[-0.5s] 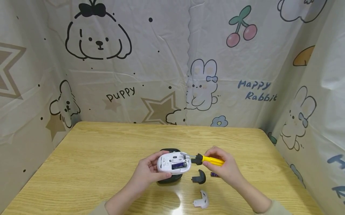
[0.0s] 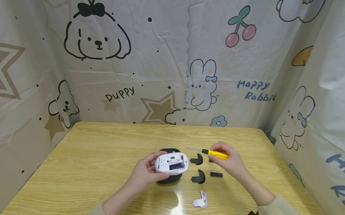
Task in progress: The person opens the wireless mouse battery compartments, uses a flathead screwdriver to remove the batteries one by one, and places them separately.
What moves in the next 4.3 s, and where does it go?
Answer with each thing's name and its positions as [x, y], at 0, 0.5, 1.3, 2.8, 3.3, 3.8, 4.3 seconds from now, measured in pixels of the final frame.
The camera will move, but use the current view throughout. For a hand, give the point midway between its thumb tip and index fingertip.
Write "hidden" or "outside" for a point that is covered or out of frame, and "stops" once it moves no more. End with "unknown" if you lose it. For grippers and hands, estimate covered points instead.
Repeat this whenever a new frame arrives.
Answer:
white wireless mouse: [172, 164] [169, 164] [169, 166] [167, 164] [170, 165] [174, 169] [176, 173]
yellow-handled flathead screwdriver: [210, 152] [214, 150] [219, 148] [221, 150] stops
purple AA battery: [176, 166] [174, 166] [173, 169] [173, 166] [175, 168] [180, 172] [182, 177]
left hand: [168, 162] [166, 163] [165, 165] [164, 163] [167, 164] [171, 167] [173, 171]
right hand: [209, 153] [213, 150] [219, 147] [217, 139] [210, 143] [191, 163] [187, 175]

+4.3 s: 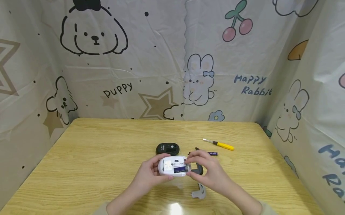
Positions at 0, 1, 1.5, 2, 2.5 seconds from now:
white wireless mouse: [174, 166] [172, 170] [172, 184] [169, 187] [169, 188]
purple AA battery: [181, 170] [188, 170] [205, 173] [213, 179] [214, 183]
left hand: [172, 164] [169, 169] [169, 182] [167, 185] [167, 187]
right hand: [185, 168] [194, 168] [210, 170] [216, 176] [217, 181]

